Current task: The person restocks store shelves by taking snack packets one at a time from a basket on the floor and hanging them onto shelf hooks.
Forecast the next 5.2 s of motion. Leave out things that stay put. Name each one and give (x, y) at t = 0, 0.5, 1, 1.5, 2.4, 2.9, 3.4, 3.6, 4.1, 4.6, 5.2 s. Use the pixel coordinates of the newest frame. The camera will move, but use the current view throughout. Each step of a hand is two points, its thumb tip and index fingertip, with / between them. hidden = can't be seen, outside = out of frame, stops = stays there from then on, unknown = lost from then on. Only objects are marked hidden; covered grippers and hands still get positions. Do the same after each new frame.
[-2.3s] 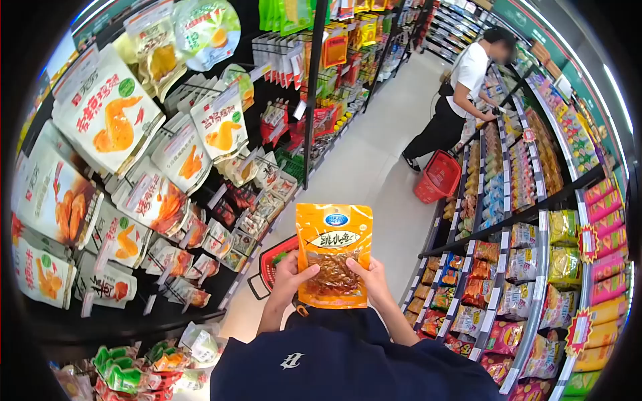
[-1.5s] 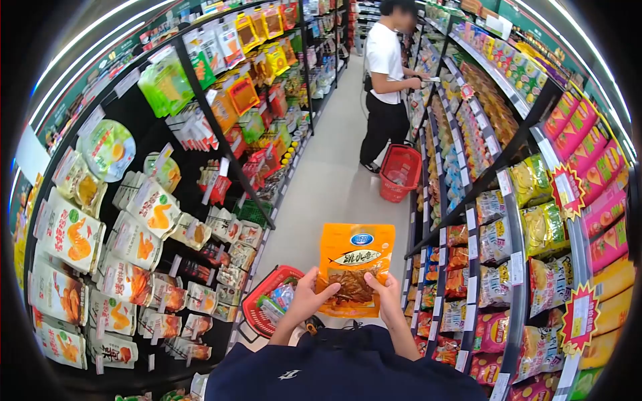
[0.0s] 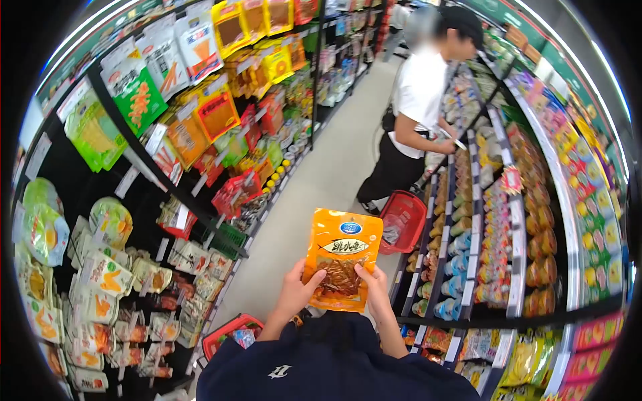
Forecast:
orange fish snack packet: (341, 261) (325, 179) (318, 117) (303, 81) (300, 53) (302, 54) (303, 54) (302, 54) (302, 56) (299, 56) (296, 56)
left hand: (324, 272)/(319, 262) (314, 183)/(307, 180) (309, 105)/(304, 103) (297, 73)/(295, 73) (296, 49)/(295, 51) (297, 50)/(297, 52) (298, 49)/(296, 51) (298, 50)/(296, 52) (298, 51)/(297, 53) (294, 52)/(294, 56) (294, 64)/(294, 69)
right hand: (357, 266)/(355, 260) (341, 176)/(338, 174) (333, 109)/(329, 110) (340, 93)/(338, 95) (327, 53)/(324, 56) (319, 53)/(316, 55) (324, 52)/(321, 54) (326, 54)/(323, 56) (327, 53)/(324, 56) (329, 55)/(326, 57) (320, 59)/(318, 62)

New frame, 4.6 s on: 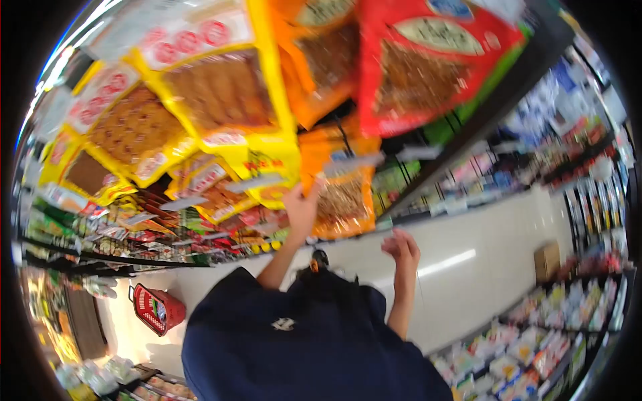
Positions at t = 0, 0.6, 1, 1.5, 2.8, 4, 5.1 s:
left hand: (319, 181)/(315, 189) (304, 206)/(304, 211) (250, 264)/(251, 261) (179, 308)/(181, 306) (138, 377)/(140, 377) (104, 376)/(105, 377) (114, 347)/(116, 347)
right hand: (400, 236)/(395, 231) (373, 230)/(367, 227) (270, 251)/(266, 249) (172, 304)/(176, 305) (104, 346)/(107, 349) (85, 352)/(87, 354) (83, 329)/(84, 328)

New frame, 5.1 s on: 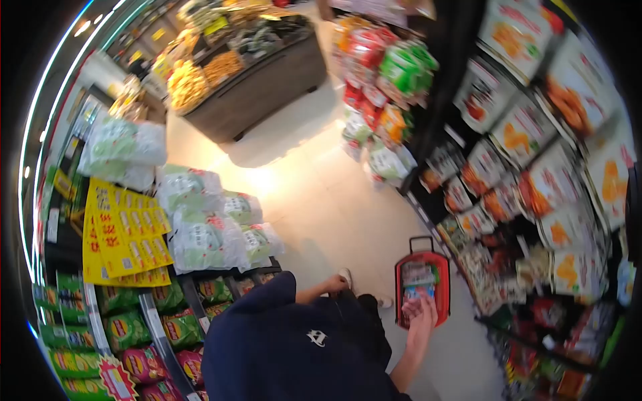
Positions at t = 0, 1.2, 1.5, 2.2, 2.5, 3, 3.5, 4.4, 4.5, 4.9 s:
left hand: (347, 286)/(348, 287) (387, 276)/(381, 273) (390, 273)/(384, 258) (395, 262)/(391, 264) (393, 263)/(396, 266) (395, 255)/(399, 252) (393, 266)/(398, 273) (385, 288)/(394, 285) stops
right hand: (426, 299)/(423, 293) (423, 315)/(425, 312) (400, 294)/(401, 292) (403, 299)/(405, 303) (405, 313)/(405, 318) (415, 324)/(414, 326) (399, 360)/(398, 361) (404, 292)/(404, 286) (397, 290)/(400, 284) (389, 287)/(391, 291)

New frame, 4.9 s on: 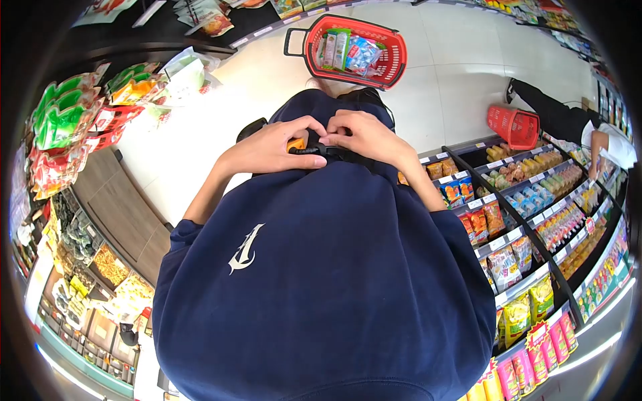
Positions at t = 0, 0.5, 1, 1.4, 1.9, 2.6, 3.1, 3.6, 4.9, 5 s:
green seaweed snack packet: (338, 49) (338, 49) (338, 49) (338, 49) (338, 49) (338, 49) (338, 49) (341, 51) (329, 40) (321, 41)
left hand: (320, 163)/(323, 139) (327, 166)/(322, 138) (325, 150)/(305, 132) (322, 114)/(307, 117) (315, 78)/(318, 78) (302, 88)/(297, 95) (339, 44)/(333, 50) (353, 47)/(352, 38) (330, 42)/(327, 41) (320, 45)/(318, 44)
right hand: (327, 143)/(333, 138) (371, 133)/(390, 133) (386, 144)/(401, 147) (382, 140)/(395, 148) (387, 136)/(395, 147) (358, 117)/(358, 118) (366, 118)/(361, 120) (378, 117)/(373, 115) (383, 119)/(372, 119) (373, 113)/(363, 114)

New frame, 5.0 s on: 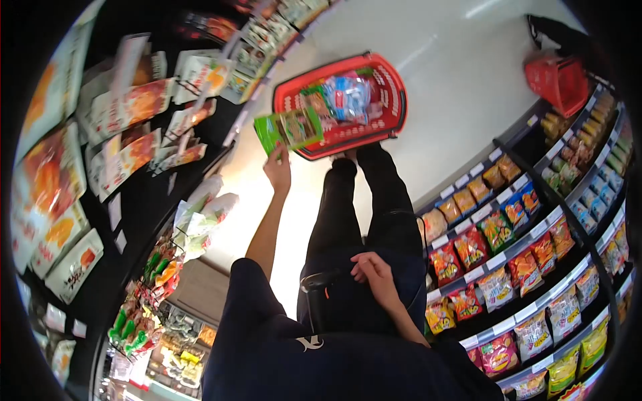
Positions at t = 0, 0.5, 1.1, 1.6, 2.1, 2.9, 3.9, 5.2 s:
green seaweed snack packet: (289, 129) (268, 232) (258, 186) (279, 157) (372, 229) (389, 146) hidden hidden
left hand: (285, 149)/(284, 146) (264, 240)/(265, 239) (247, 207)/(247, 203) (255, 217)/(249, 204) (335, 285)/(335, 269) (390, 168)/(382, 159) unknown
right hand: (364, 259)/(354, 260) (327, 305)/(327, 291) (352, 314)/(356, 296) (412, 336)/(416, 318) (448, 333)/(449, 320) (541, 276)/(539, 260) unknown

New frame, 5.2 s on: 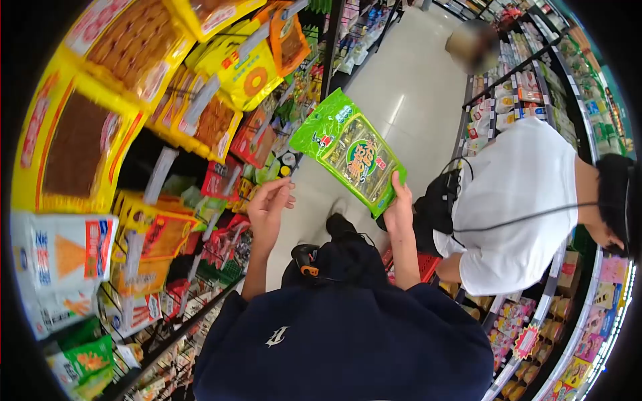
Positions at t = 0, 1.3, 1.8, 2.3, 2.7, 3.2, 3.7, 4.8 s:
green seaweed snack packet: (351, 153) (363, 10) outside outside outside outside stops
left hand: (285, 191)/(288, 179) outside outside outside outside outside/(336, 1) (382, 37)/(381, 42) (329, 146)/(328, 150)
right hand: (398, 173)/(389, 168) (462, 60)/(458, 61) (434, 18)/(430, 19) (432, 4)/(427, 4) (423, 7)/(418, 8) (408, 1)/(403, 4) (387, 5)/(382, 8) (369, 42)/(366, 47)

